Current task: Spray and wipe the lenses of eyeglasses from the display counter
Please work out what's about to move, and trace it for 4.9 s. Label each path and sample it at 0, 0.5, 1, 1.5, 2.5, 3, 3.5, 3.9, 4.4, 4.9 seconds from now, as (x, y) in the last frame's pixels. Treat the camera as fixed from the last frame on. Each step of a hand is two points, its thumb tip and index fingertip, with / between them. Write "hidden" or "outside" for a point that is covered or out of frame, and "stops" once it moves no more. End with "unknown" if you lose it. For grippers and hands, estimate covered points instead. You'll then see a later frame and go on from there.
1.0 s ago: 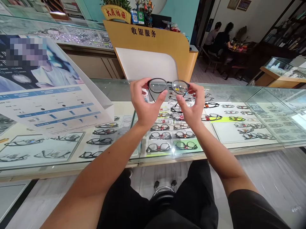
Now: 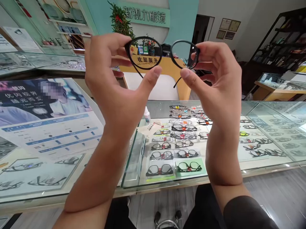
round black eyeglasses: (164, 52) (169, 64) (168, 70) (169, 70) (167, 59) (166, 60) (165, 61) (166, 53) (165, 55) (161, 59)
left hand: (167, 72)/(134, 43) (170, 87)/(148, 57) (166, 82)/(149, 67) (170, 84)/(149, 65) (162, 71)/(139, 51) (165, 74)/(139, 51) (164, 72)/(139, 51) (157, 66)/(138, 50) (157, 66)/(136, 55) (160, 68)/(131, 52)
right hand: (183, 68)/(194, 52) (178, 80)/(187, 67) (177, 81)/(184, 71) (178, 82)/(183, 71) (182, 72)/(190, 57) (183, 74)/(186, 59) (181, 72)/(185, 60) (179, 66)/(189, 42) (179, 66)/(189, 43) (177, 70)/(182, 58)

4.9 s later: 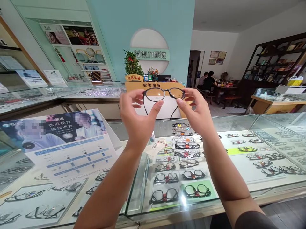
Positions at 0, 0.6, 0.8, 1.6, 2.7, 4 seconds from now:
round black eyeglasses: (165, 94) (165, 93) (164, 91) (163, 93) (164, 95) (171, 106)
left hand: (164, 100)/(144, 92) (166, 106)/(144, 89) (163, 102)/(142, 87) (160, 102)/(140, 86) (160, 103)/(141, 86) (170, 111)/(164, 94)
right hand: (177, 100)/(180, 91) (175, 101)/(176, 86) (175, 100)/(178, 86) (174, 103)/(181, 84) (185, 92)/(181, 91) (174, 106)/(173, 107)

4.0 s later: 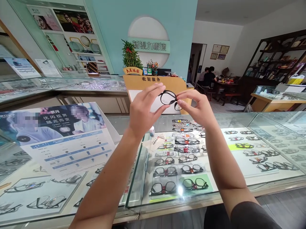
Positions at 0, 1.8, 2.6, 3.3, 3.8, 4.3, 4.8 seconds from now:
round black eyeglasses: (173, 101) (188, 117) (216, 132) (213, 140) stops
black eyeglasses with red tag: hidden (214, 133) (214, 133) (223, 130) (227, 125) (163, 129) (159, 130)
left hand: (171, 106)/(166, 89) (182, 120)/(182, 122) (210, 138)/(210, 139) (210, 134)/(209, 133) (209, 124)/(206, 125) (160, 130)/(158, 130) (163, 129)/(160, 130)
right hand: (176, 101)/(175, 102) (232, 118)/(235, 124) (231, 119)/(229, 123) (227, 118)/(227, 123) unknown

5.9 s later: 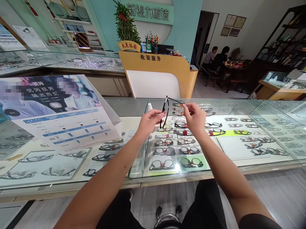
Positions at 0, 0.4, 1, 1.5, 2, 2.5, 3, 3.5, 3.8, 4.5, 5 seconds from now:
black eyeglasses with red tag: (165, 112) (167, 114) (167, 114) (160, 109) (157, 109) (169, 115) (173, 112) (172, 112) (173, 111) (168, 118) (166, 120)
small white spray bottle: (150, 107) (150, 107) (150, 107) (150, 107) (150, 107) (150, 107) (150, 107) (152, 111) (147, 107) (152, 116) (154, 118)
left hand: (166, 113)/(164, 114) (168, 115)/(166, 116) (168, 115)/(166, 115) (161, 110)/(158, 111) (160, 109)/(156, 111) (169, 118)/(168, 117) (147, 107)/(147, 109) (154, 118)/(151, 110) (152, 113)/(150, 110) (152, 105)/(156, 119) (157, 108)/(159, 120)
right hand: (184, 106)/(184, 108) (174, 117)/(172, 108) (172, 119)/(172, 116) (174, 117)/(174, 117) (170, 119)/(170, 113) (164, 123)/(164, 119) (169, 119)/(167, 114) (168, 119)/(167, 114) (170, 118)/(168, 112) (167, 123)/(161, 122) (166, 124)/(159, 124)

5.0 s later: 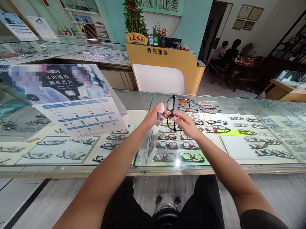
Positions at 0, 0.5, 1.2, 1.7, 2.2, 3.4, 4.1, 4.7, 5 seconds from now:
black eyeglasses with red tag: (172, 113) (180, 105) (181, 105) (181, 105) (182, 104) (182, 105) (171, 116) stops
small white spray bottle: (160, 111) (163, 112) (153, 103) (145, 103) (140, 102) stops
cream lens cleaning cloth: (163, 118) (163, 118) (163, 118) (163, 118) (163, 118) (164, 114) (164, 110) (170, 109) (172, 110)
left hand: (163, 101)/(164, 113) (168, 106)/(166, 116) (159, 101)/(158, 106) unknown
right hand: (171, 117)/(165, 118) (180, 109)/(172, 106) (180, 108)/(172, 106) (180, 108)/(173, 106) (181, 108)/(174, 107) (180, 108)/(174, 108) (171, 120)/(165, 122) stops

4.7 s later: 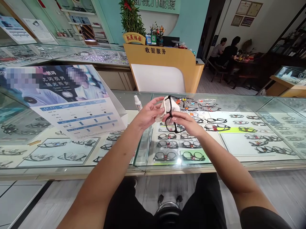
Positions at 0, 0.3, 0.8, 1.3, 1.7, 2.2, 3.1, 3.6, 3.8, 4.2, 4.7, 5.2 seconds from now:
black eyeglasses with red tag: (170, 114) (171, 115) (170, 116) (171, 119) (173, 115) (173, 115) (169, 116) (178, 107) (177, 110) (163, 124) (164, 122) (161, 129)
cream lens cleaning cloth: (166, 108) (167, 109) (165, 111) (163, 112) (166, 109) (163, 111) (161, 111) (158, 107) (156, 110) (142, 130) (143, 136) (138, 141)
left hand: (166, 110)/(165, 100) (169, 109)/(168, 109) (172, 111)/(168, 111) (166, 102)/(166, 110) (173, 111)/(169, 106) (166, 104)/(165, 109) (165, 102)/(164, 107) (155, 92)/(160, 97) (153, 92)/(157, 101) (154, 114)/(148, 118) (159, 123)/(152, 123) (153, 129)/(144, 125)
right hand: (170, 118)/(164, 121) (171, 119)/(165, 122) (172, 120)/(164, 124) (170, 117)/(162, 126) (174, 113)/(168, 120) (172, 114)/(167, 122) (166, 118)/(161, 124) (178, 110)/(172, 115) (175, 115)/(171, 114) (170, 126)/(161, 125) (170, 126)/(158, 123) (167, 129)/(155, 127)

